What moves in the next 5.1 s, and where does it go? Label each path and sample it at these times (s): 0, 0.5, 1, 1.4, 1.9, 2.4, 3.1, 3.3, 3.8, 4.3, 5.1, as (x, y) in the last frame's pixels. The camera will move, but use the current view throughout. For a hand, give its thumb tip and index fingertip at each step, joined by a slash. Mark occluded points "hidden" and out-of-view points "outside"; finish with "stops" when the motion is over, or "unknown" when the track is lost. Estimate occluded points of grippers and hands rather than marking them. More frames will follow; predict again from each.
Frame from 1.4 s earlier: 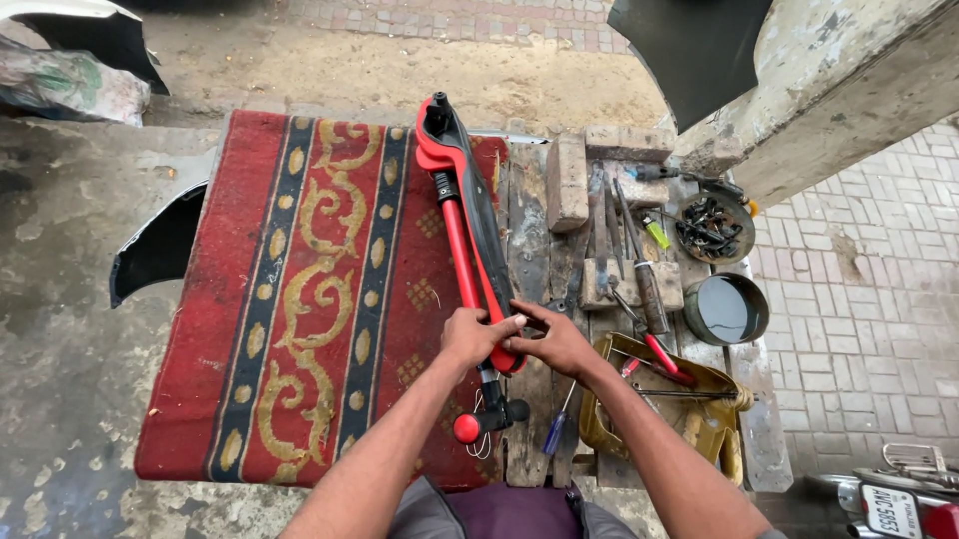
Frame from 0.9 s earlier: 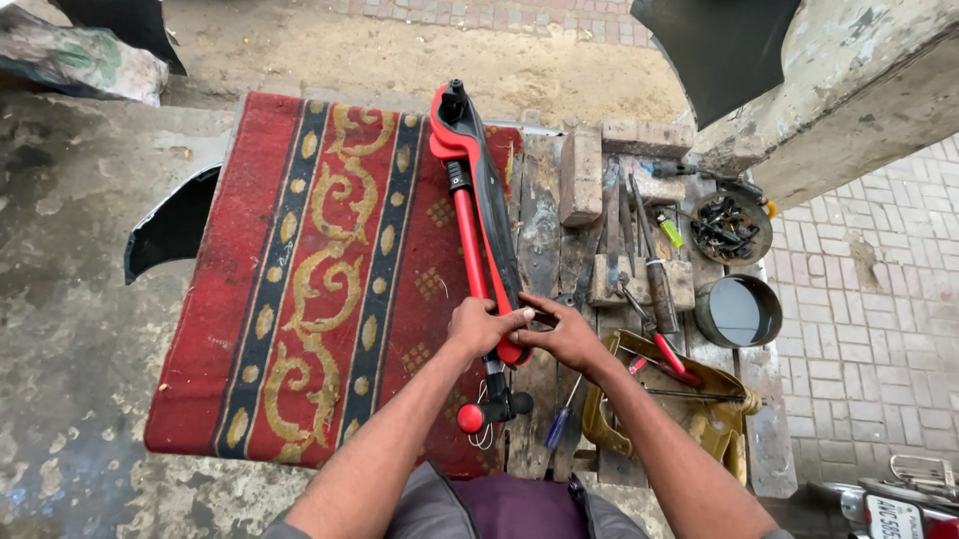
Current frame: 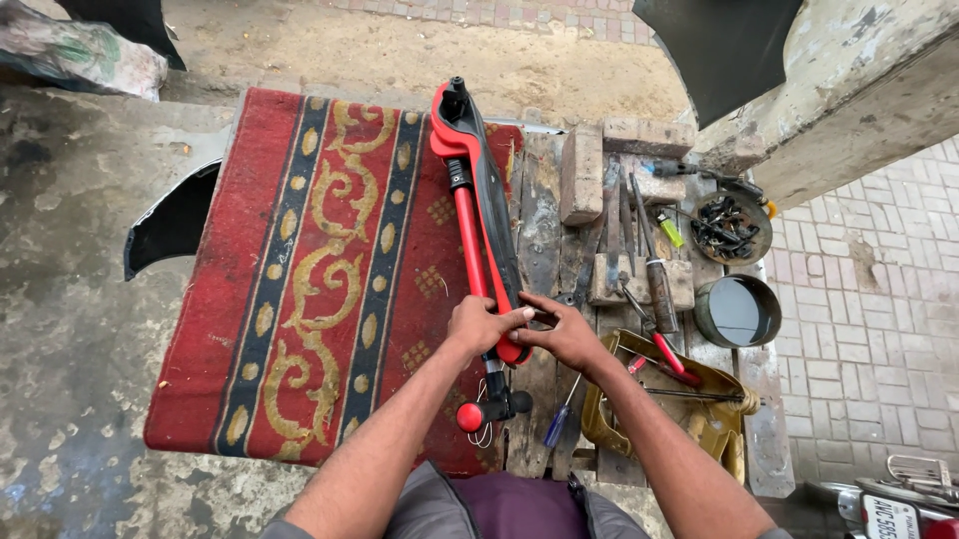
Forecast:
right hand: (511, 337)/(522, 293) (510, 338)/(521, 294) (509, 339)/(520, 296) (510, 338)/(521, 294) (513, 336)/(523, 292) (518, 337)/(526, 292) (516, 334)/(523, 293) (517, 335)/(524, 295) (515, 335)/(523, 295) (520, 335)/(526, 295) (644, 307)/(662, 291)

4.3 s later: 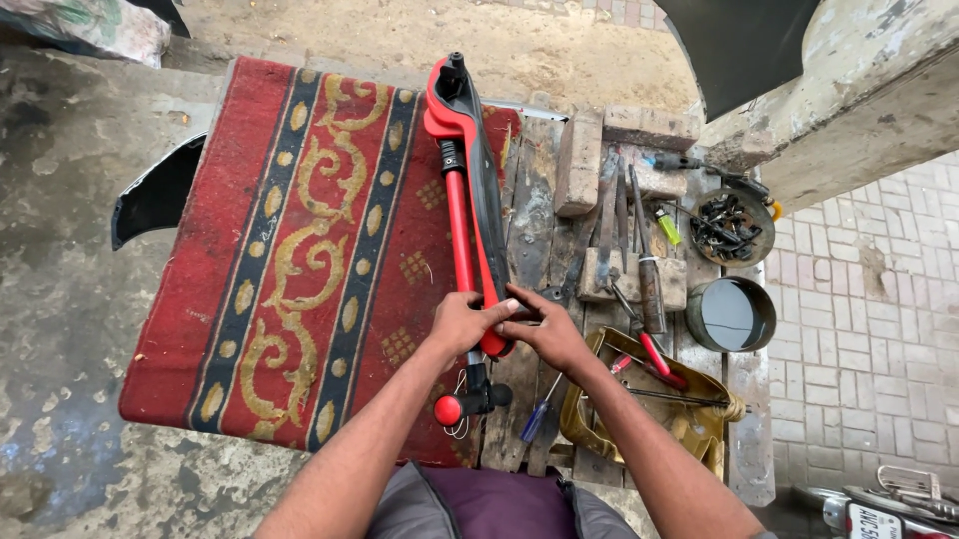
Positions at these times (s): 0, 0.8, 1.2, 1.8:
right hand: (497, 328)/(507, 287) (633, 305)/(653, 289) (634, 289)/(652, 273) (628, 306)/(659, 282)

